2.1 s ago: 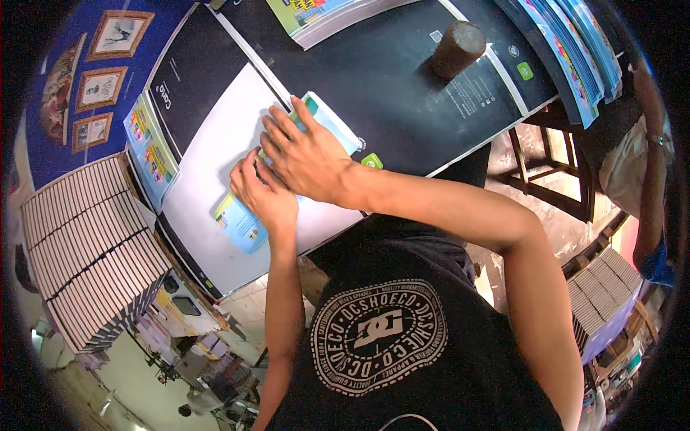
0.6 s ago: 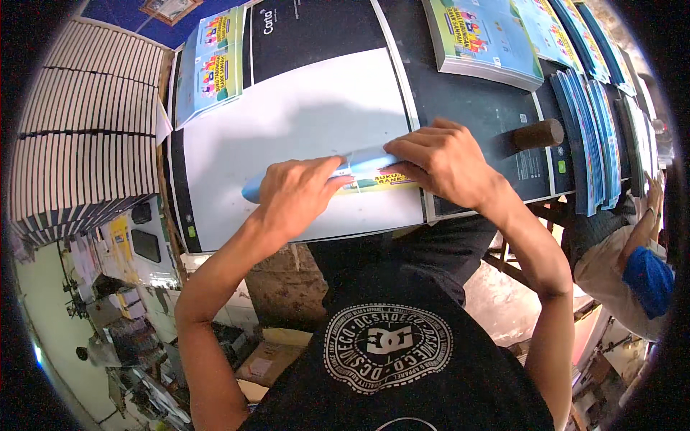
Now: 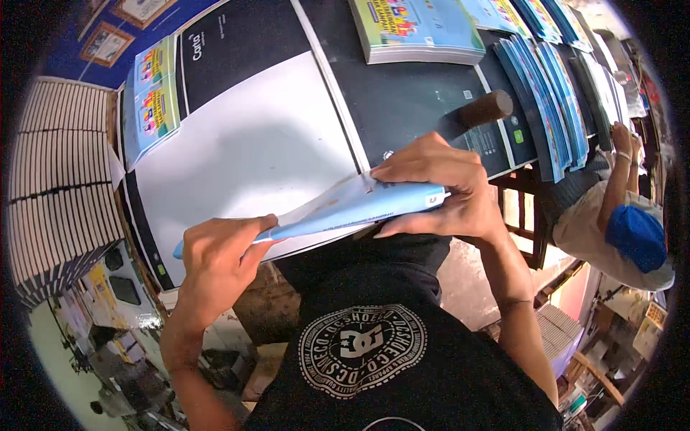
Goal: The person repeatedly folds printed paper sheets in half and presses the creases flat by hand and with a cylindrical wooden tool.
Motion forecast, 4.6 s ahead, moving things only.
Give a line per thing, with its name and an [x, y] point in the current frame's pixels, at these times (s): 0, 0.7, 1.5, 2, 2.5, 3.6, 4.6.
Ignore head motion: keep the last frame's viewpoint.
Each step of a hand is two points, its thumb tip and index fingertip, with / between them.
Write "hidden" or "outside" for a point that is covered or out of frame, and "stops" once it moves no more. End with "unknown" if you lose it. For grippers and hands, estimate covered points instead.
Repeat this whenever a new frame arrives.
bundle of blue printed cover sheets: [323, 215] [339, 208] [295, 155] [299, 185] [327, 205] [337, 208] [339, 206]
left hand: [269, 240]/[269, 221] [266, 237]/[263, 217] [261, 221]/[243, 126] [262, 204]/[217, 127] [322, 253]/[323, 216] [270, 258]/[264, 235] [273, 258]/[262, 239]
right hand: [389, 231]/[382, 183] [385, 225]/[417, 147] [370, 149]/[363, 151] [382, 151]/[380, 161] [425, 196]/[427, 190] [430, 199]/[418, 175] [429, 204]/[430, 175]

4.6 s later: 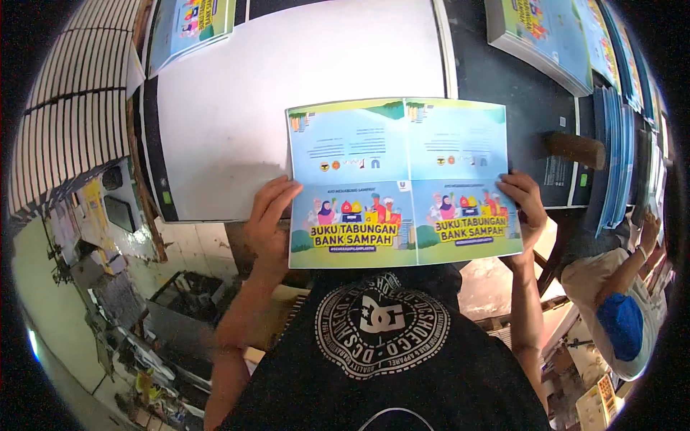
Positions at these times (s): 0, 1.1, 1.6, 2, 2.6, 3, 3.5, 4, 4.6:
bundle of blue printed cover sheets: [405, 181] [407, 174] [403, 139] [397, 132] [397, 127] [407, 123] [421, 123] [420, 122] [403, 125]
left hand: [309, 216]/[303, 191] [310, 195]/[307, 178] [326, 176]/[310, 156] [327, 169]/[313, 147] [191, 159]/[142, 116] [367, 84]/[358, 61] [376, 94]/[373, 73] [390, 87]/[383, 57] [426, 96]/[424, 61]
right hand: [492, 212]/[502, 184] [488, 197]/[496, 176] [481, 171]/[506, 145] [407, 192]/[456, 112] [355, 108]/[377, 54] [368, 96]/[385, 51] [360, 174]/[374, 63] [468, 101]/[458, 37] [464, 135]/[477, 58]

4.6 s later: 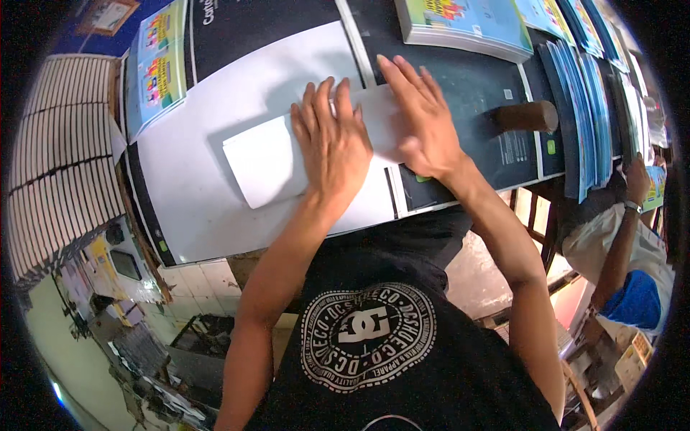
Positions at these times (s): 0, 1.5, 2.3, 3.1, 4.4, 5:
bundle of blue printed cover sheets: [334, 142] [316, 156] [335, 185] [301, 121] [337, 185] [340, 190]
left hand: [357, 107]/[344, 76] [176, 220]/[175, 206] [270, 202]/[252, 186] [222, 190]/[219, 184] [273, 260]/[254, 240] [276, 268]/[269, 253]
right hand: [385, 137]/[388, 57] [528, 173]/[500, 128] [414, 166]/[424, 156] [424, 129]/[415, 126] [425, 238]/[442, 201] [454, 227]/[454, 191]

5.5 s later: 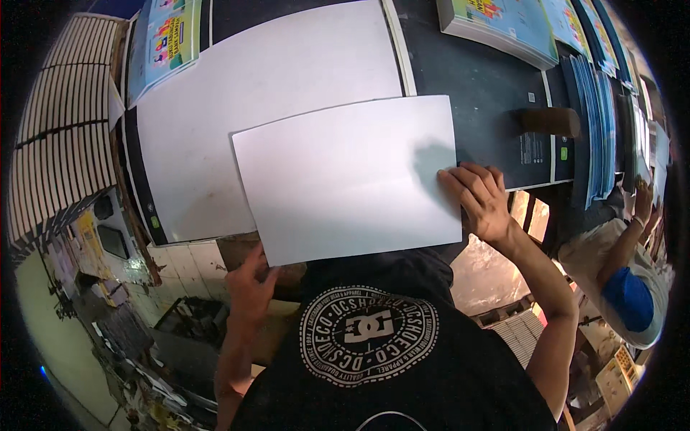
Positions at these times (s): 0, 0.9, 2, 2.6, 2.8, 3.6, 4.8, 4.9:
bundle of blue printed cover sheets: [350, 181] [355, 180] [360, 180] [361, 179] [362, 176] [356, 175] [353, 148] [353, 140]
left hand: [282, 273]/[261, 239] [271, 212]/[271, 194] [272, 205]/[265, 192] [267, 204]/[263, 191] [264, 204]/[259, 190] [256, 212]/[243, 190] [256, 189]/[239, 179] [249, 191]/[214, 166]
right hand: [456, 199]/[445, 172] [448, 195]/[438, 171] [449, 186]/[449, 152] [454, 183]/[454, 156] [457, 182]/[460, 161] [454, 190]/[469, 160] [433, 164]/[455, 150] [433, 162]/[454, 149]

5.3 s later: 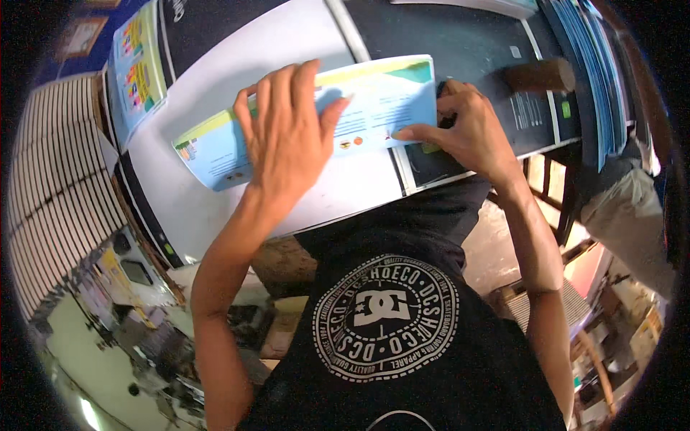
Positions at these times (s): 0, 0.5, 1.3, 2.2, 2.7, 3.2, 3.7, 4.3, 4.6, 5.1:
bundle of blue printed cover sheets: [310, 124] [317, 118] [336, 111] [322, 114] [312, 115] [324, 115] [321, 116] [319, 129] stops
brown wooden cylinder tool: [539, 75] [539, 75] [539, 75] [539, 75] [539, 75] [539, 75] [539, 75] [549, 104] [550, 104] [496, 100]
left hand: [349, 104]/[315, 64] [329, 91]/[322, 60] [334, 94]/[319, 60] [331, 93]/[305, 59] [177, 141]/[162, 99] [308, 84]/[285, 60] [324, 79]/[307, 65] [315, 90]/[293, 79] [317, 87]/[294, 78] [349, 141]/[326, 108]
right hand: [411, 139]/[430, 115] [397, 85]/[432, 18] [227, 297]/[160, 108] [334, 105]/[349, 26] [307, 114]/[306, 63] [340, 98]/[337, 56] [599, 98]/[588, 72] [579, 98]/[559, 80] [572, 90]/[554, 71] [498, 96]/[501, 67]

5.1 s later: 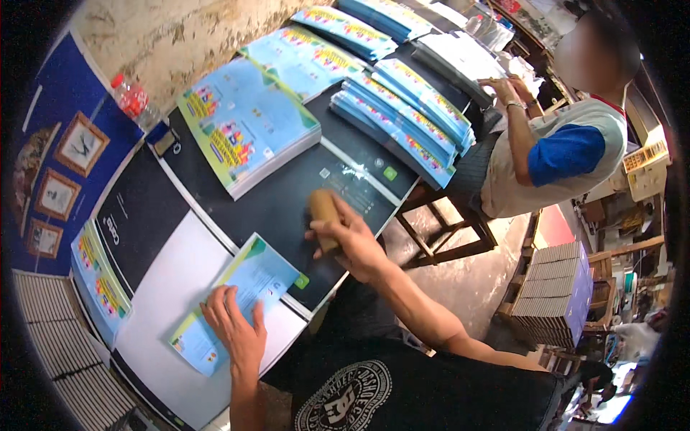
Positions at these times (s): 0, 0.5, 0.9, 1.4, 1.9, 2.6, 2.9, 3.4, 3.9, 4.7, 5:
bundle of blue printed cover sheets: [235, 304] [217, 287] [213, 285] [204, 282] [233, 316] [243, 306] [245, 309] [247, 311] [247, 312] [236, 315] [237, 314]
brown wooden cylinder tool: [326, 221] [336, 180] stops
left hand: [258, 303]/[232, 290] [252, 291]/[223, 262] [244, 286]/[219, 260] [217, 297]/[201, 275] [203, 329]/[195, 319] [273, 324]/[227, 293] [277, 327]/[239, 303] [278, 327]/[242, 306] [276, 327]/[241, 306] [276, 324]/[242, 306] [245, 320]/[229, 305]
right hand: [316, 224]/[320, 194] [318, 192]/[337, 164] [317, 199]/[343, 155] [236, 265]/[226, 255] [250, 299]/[239, 278] [168, 269]/[140, 226] [163, 294]/[135, 246] [157, 288]/[120, 238] [182, 310]/[129, 249] [225, 278]/[195, 232] [237, 291]/[219, 272]

